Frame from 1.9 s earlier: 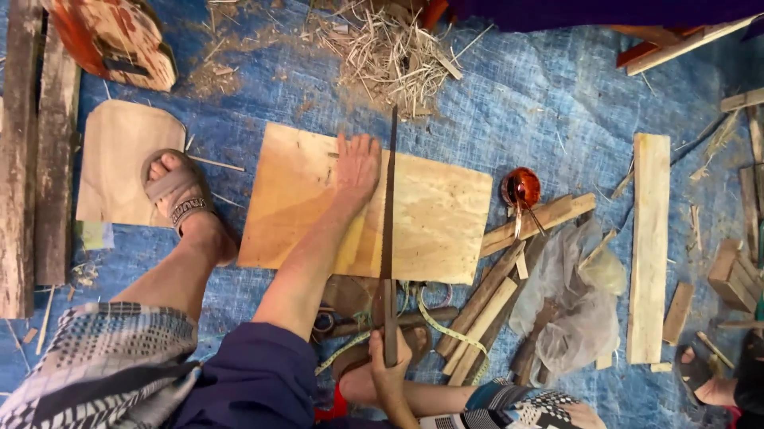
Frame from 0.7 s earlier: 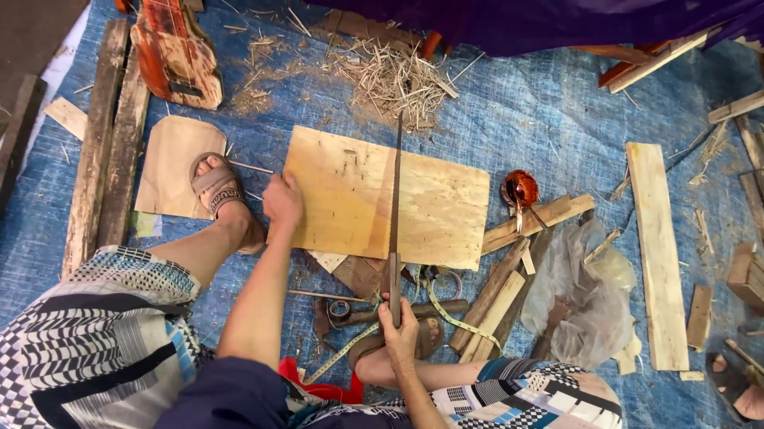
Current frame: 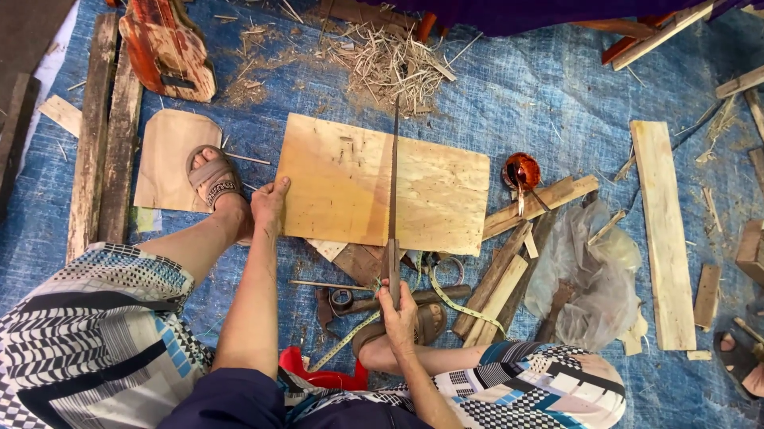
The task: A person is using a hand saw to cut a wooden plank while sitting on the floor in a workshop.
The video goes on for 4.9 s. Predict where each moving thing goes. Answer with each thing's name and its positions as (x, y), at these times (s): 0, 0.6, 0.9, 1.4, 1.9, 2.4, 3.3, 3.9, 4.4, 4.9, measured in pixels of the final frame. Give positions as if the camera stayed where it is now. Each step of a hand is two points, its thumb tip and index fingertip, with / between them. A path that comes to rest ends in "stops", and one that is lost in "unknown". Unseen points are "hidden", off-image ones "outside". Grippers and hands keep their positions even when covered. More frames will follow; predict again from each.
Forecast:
left hand: (287, 180)/(286, 189) (286, 177)/(284, 189) (287, 177)/(285, 188) (289, 179)/(287, 188) (289, 177)/(286, 185) (290, 177)/(288, 186) (287, 179)/(280, 187) (367, 164)/(360, 144) (376, 138)/(366, 132) (376, 133)/(367, 142)
right hand: (383, 291)/(382, 285) (379, 295)/(384, 288) (391, 293)/(392, 286) (400, 290)/(401, 282) (382, 290)/(386, 284) (382, 295)/(390, 282) (379, 299)/(384, 300) (382, 299)/(385, 300) (387, 292)/(384, 292) (381, 295)/(380, 293)

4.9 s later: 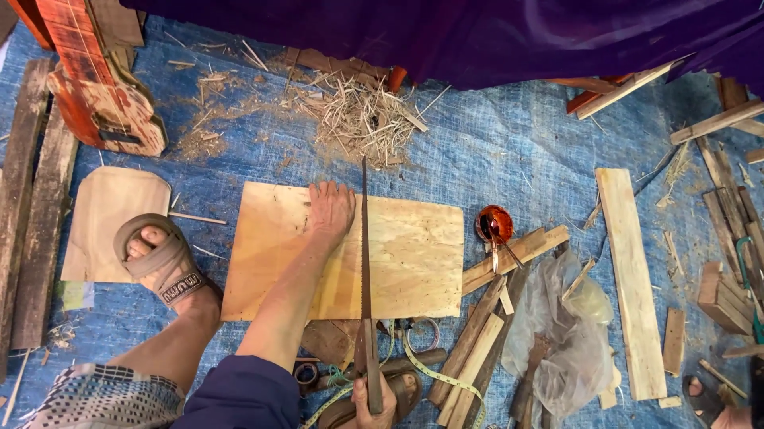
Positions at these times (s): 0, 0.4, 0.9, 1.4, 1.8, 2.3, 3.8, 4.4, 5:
hand saw with wooden handle: (366, 284) (366, 284) (368, 285) (369, 285) (369, 284) (369, 284) (370, 247) (369, 238) (373, 286)
right hand: (359, 380)/(357, 374) (357, 380)/(353, 386) (362, 380)/(359, 386) (359, 380)/(355, 381) (359, 378)/(356, 387) (360, 378)/(357, 383) (369, 330)/(364, 342) (363, 320)/(361, 336) (371, 383)/(367, 393)

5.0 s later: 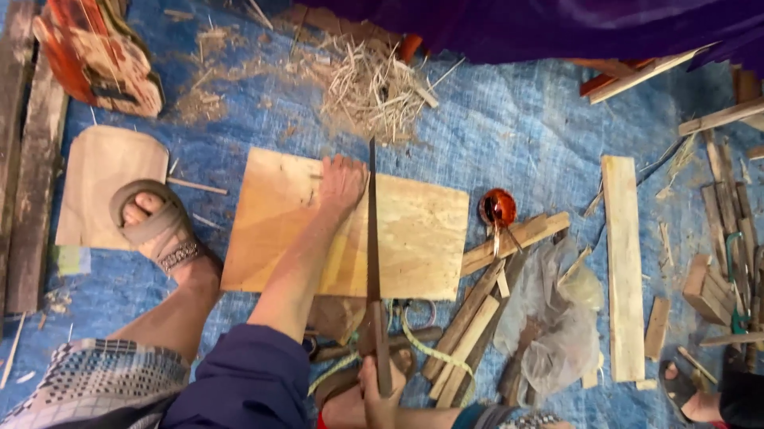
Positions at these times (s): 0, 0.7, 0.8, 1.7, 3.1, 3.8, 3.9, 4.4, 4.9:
hand saw with wooden handle: (374, 266) (373, 267) (372, 267) (373, 255) (373, 221) (372, 219) (371, 212) (371, 251) (376, 264)
left hand: (362, 166)/(352, 173) (365, 166)/(351, 177) (365, 167)/(351, 177) (365, 167)/(351, 176) (365, 165)/(350, 176) (362, 164)/(350, 169) (361, 165)/(351, 170) (338, 174)/(336, 151) (319, 224)/(323, 206)
right hand: (368, 361)/(364, 370) (365, 360)/(360, 368) (364, 361)/(360, 367) (364, 344)/(359, 353) (366, 304)/(364, 320) (364, 309)/(364, 328) (364, 292)/(362, 306) (363, 339)/(359, 351) (364, 350)/(361, 359)

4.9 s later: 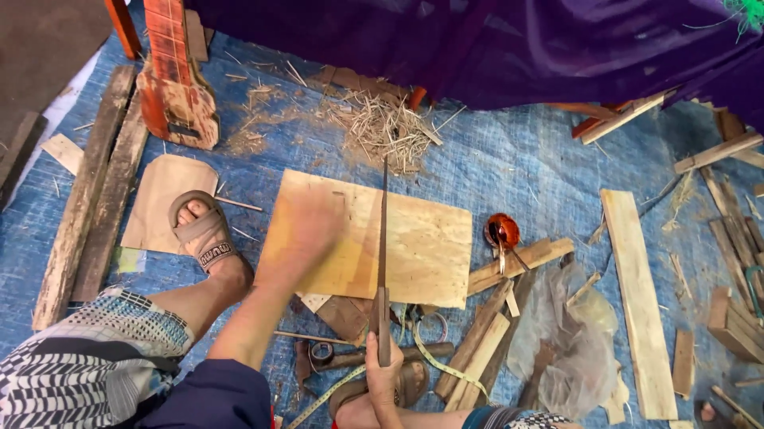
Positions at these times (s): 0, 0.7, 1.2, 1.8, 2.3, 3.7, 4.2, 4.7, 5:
hand saw with wooden handle: (382, 261) (378, 263) (377, 259) (375, 259) (377, 257) (375, 253) (375, 270) (377, 282) (376, 280)
left hand: (334, 223)/(337, 209) (349, 220)/(345, 197) (361, 218)/(358, 195) (370, 191)/(362, 183) (368, 186)/(359, 192) (363, 188)/(357, 191) (360, 188)/(356, 188) (305, 201)/(289, 179) (288, 203)/(265, 187)
right hand: (370, 339)/(368, 348) (365, 340)/(364, 348) (362, 339)/(362, 340) (362, 338)/(360, 342) (372, 330)/(369, 338) (373, 324)/(372, 341) (369, 359)/(367, 366) (368, 363)/(364, 371) (367, 362)/(364, 374)

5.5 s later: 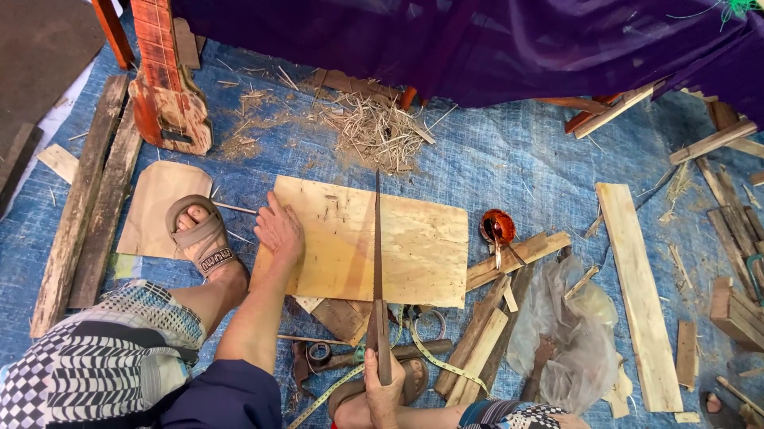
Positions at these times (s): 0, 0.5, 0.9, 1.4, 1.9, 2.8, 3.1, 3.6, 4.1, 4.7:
left hand: (287, 206)/(268, 191) (286, 206)/(270, 189) (287, 208)/(271, 190) (288, 209)/(273, 191) (361, 202)/(356, 181) (365, 187)/(357, 196) (366, 189)/(358, 198) stops
right hand: (368, 354)/(365, 363) (366, 353)/(362, 363) (365, 355)/(363, 366) (365, 353)/(364, 365) (366, 351)/(365, 357) (363, 362)/(366, 367) (364, 362)/(366, 368) (367, 361)/(367, 368) (370, 359)/(369, 363) (374, 336)/(372, 350)

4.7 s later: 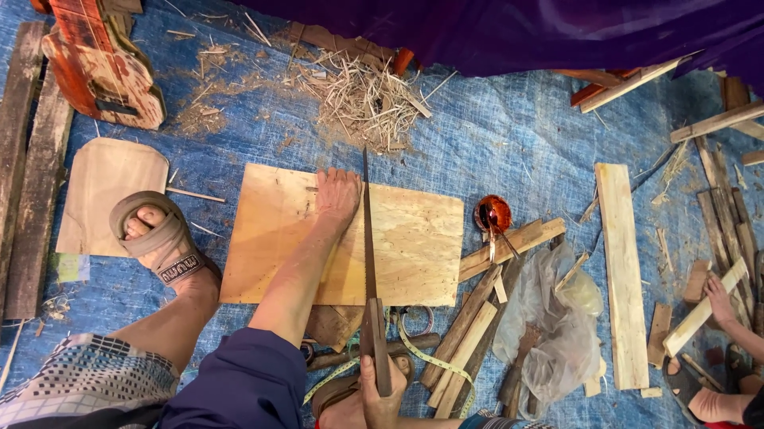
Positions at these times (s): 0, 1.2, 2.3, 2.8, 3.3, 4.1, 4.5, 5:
hand saw with wooden handle: (370, 268) (370, 228) (367, 210) (366, 213) (367, 259) (369, 213) (368, 210) (369, 248)
right hand: (365, 359)/(363, 371) (366, 312)/(365, 326) (364, 294)/(360, 312) (360, 301)/(360, 318) (365, 337)/(365, 351) (367, 289)/(365, 298) (365, 282)/(361, 312) (366, 325)/(363, 334)

